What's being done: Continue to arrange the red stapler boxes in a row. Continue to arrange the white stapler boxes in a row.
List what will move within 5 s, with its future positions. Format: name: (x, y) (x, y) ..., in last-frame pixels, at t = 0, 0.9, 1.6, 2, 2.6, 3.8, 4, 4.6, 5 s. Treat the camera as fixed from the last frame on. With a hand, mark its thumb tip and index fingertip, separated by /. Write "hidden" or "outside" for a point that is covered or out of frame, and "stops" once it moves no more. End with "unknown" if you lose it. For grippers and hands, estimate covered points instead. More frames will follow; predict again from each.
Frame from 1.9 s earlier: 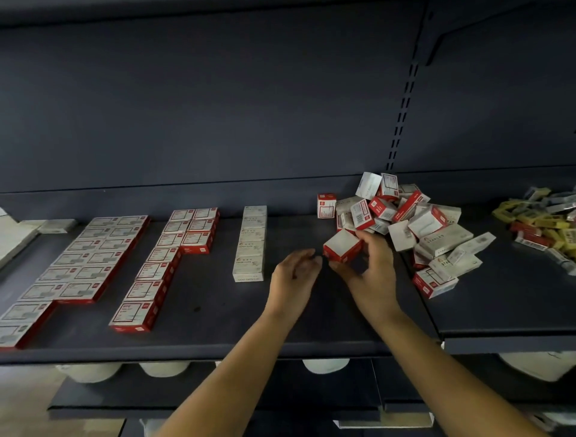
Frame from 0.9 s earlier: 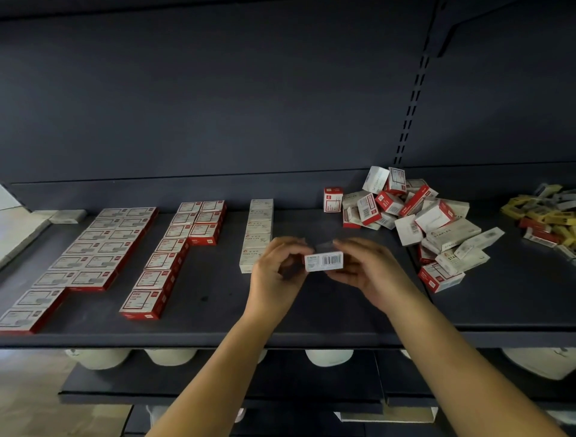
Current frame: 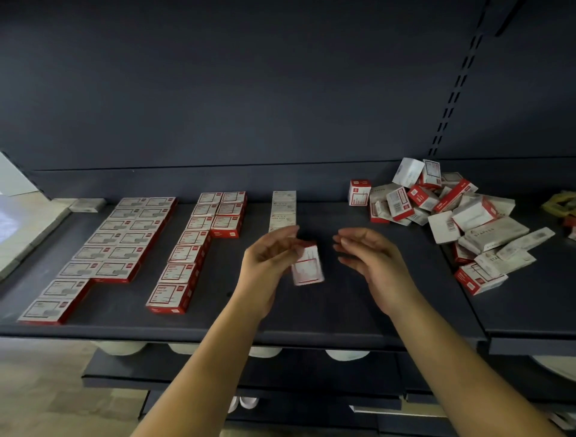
small red and white box: (307, 265) (216, 231) (226, 241) (228, 241) (221, 240) stops
white staples box: (527, 242) (527, 242) (527, 242) (527, 242) (527, 242) (519, 248) (504, 237) (436, 264) (407, 251)
left hand: (300, 252)/(300, 229) (213, 246)/(220, 227) (226, 240)/(236, 228) (225, 241)/(234, 228) (386, 274)/(392, 268) (438, 269)/(441, 262) (431, 267)/(439, 258) (415, 258)/(415, 250) (394, 263)/(382, 242)
right hand: (340, 240)/(336, 231) (214, 237)/(216, 236) (220, 234)/(226, 221) (248, 242)/(250, 227) (415, 265)/(404, 252) (492, 252)/(541, 221) (469, 256)/(519, 218) (469, 288)/(441, 238) (441, 270)/(431, 243)

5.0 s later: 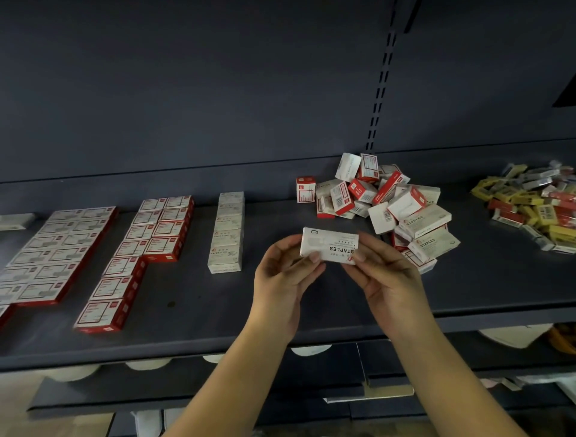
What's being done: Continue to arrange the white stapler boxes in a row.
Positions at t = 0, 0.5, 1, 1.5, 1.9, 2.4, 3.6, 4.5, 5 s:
white staples box: (329, 246) (304, 253) (312, 250) (261, 252) (146, 260) (31, 262) (13, 235) outside outside
left hand: (319, 259)/(311, 239) (293, 240)/(287, 233) (285, 249)/(291, 239) (233, 249)/(240, 241) (113, 256)/(116, 250) outside outside outside outside
right hand: (360, 262)/(352, 236) (340, 253)/(329, 246) (316, 255)/(323, 241) (269, 252)/(281, 246) (126, 272)/(142, 234) (2, 282)/(18, 244) outside/(2, 237) outside (31, 280)/(29, 241)

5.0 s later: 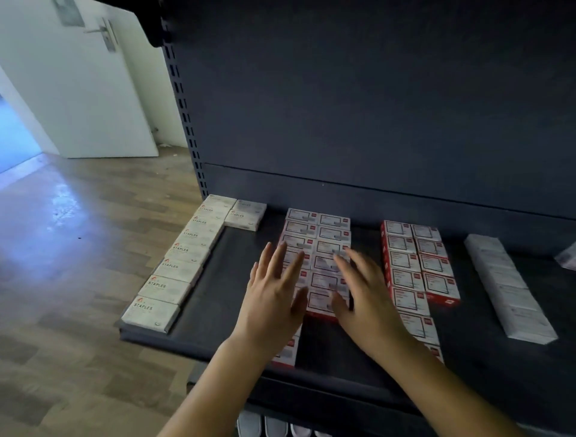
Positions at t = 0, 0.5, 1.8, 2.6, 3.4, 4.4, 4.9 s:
white staples box: hidden hidden outside outside outside outside (344, 299)
left hand: (304, 289)/(299, 252) (440, 329)/(433, 279) outside outside outside (547, 346)/(523, 305) (337, 314)/(341, 284)
right hand: (329, 292)/(333, 250) (460, 342)/(464, 301) outside outside outside (567, 372)/outside (339, 309)/(339, 276)

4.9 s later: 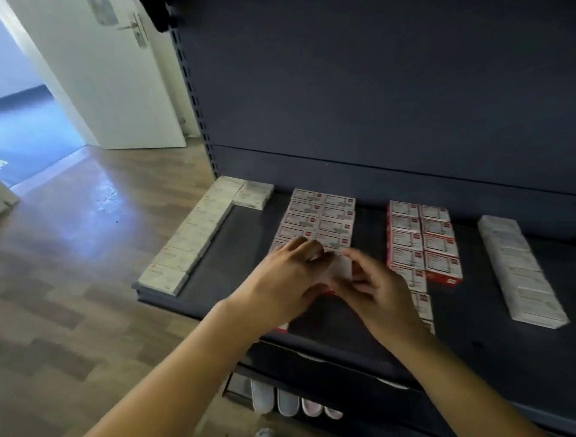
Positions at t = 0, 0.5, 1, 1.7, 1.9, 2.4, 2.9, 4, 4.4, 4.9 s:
white staples box: (333, 268) (251, 222) (247, 213) stops
left hand: (328, 284)/(334, 256) (249, 224)/(256, 216) (238, 216)/(244, 218) (274, 242)/(280, 221) (323, 265)/(327, 239) (532, 320)/(505, 292) outside outside outside outside
right hand: (327, 277)/(331, 248) (257, 232)/(271, 204) (254, 238)/(272, 206) (301, 251)/(310, 221) (347, 264)/(354, 236) (534, 319)/(532, 293) outside outside outside outside

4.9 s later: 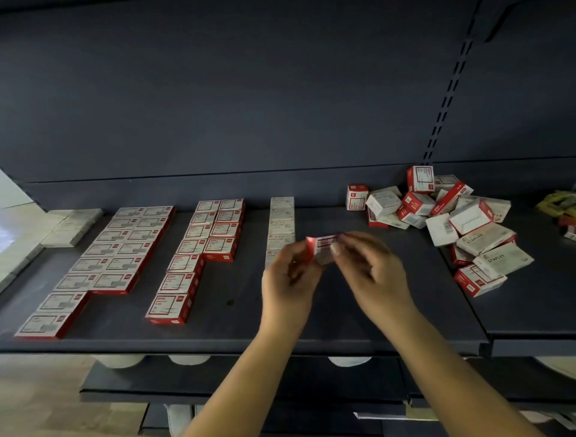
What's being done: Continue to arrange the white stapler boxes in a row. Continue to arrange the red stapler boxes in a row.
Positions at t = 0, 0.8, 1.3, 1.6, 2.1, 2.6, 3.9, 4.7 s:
flat red and white staples box: (324, 248) (303, 256) (201, 274) (92, 301) (82, 306) (96, 302) (101, 302) (101, 302)
left hand: (320, 259)/(319, 245) (278, 265)/(286, 254) (214, 245)/(217, 230) (131, 277)/(143, 251) (49, 293)/(58, 275) (58, 297)/(70, 285) (58, 310)/(58, 297) (213, 285)/(221, 273)
right hand: (331, 245)/(328, 239) (331, 250)/(319, 240) (230, 269)/(229, 235) (106, 311)/(120, 259) (95, 310)/(108, 287) (112, 305)/(121, 289) (75, 306)/(96, 267) (233, 295)/(246, 268)

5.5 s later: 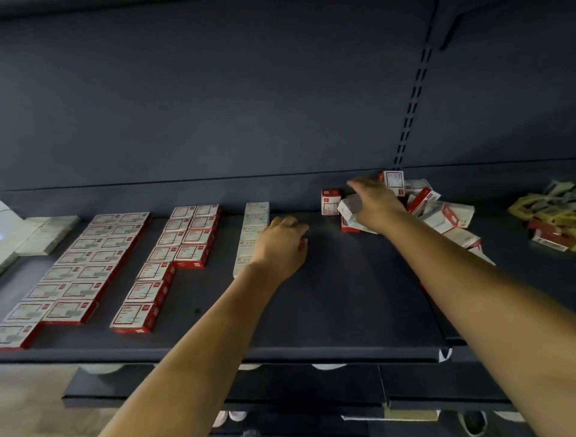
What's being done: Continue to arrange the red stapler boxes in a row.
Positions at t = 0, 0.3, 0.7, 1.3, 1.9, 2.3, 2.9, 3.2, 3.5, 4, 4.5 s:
white paper clips box: (353, 208) (349, 211) (337, 212) (297, 275) (257, 299) (252, 295) (253, 288) (252, 289) (253, 289) (243, 290) (243, 290)
left hand: (304, 233)/(306, 222) (307, 239)/(307, 232) (307, 244)/(308, 230) (273, 275)/(274, 262) (261, 316)/(262, 276) (242, 309)/(252, 294) (247, 298)/(257, 287) (246, 297)/(256, 284) (246, 296)/(257, 284) (297, 276)/(299, 266) (329, 232)/(329, 213)
right hand: (358, 207)/(349, 175) (352, 206)/(349, 193) (333, 229)/(334, 197) (286, 294)/(302, 246) (257, 310)/(258, 269) (280, 299)/(265, 270) (279, 303)/(270, 274) (270, 293)/(259, 264) (274, 298)/(260, 265) (314, 283)/(304, 259) (374, 220)/(366, 187)

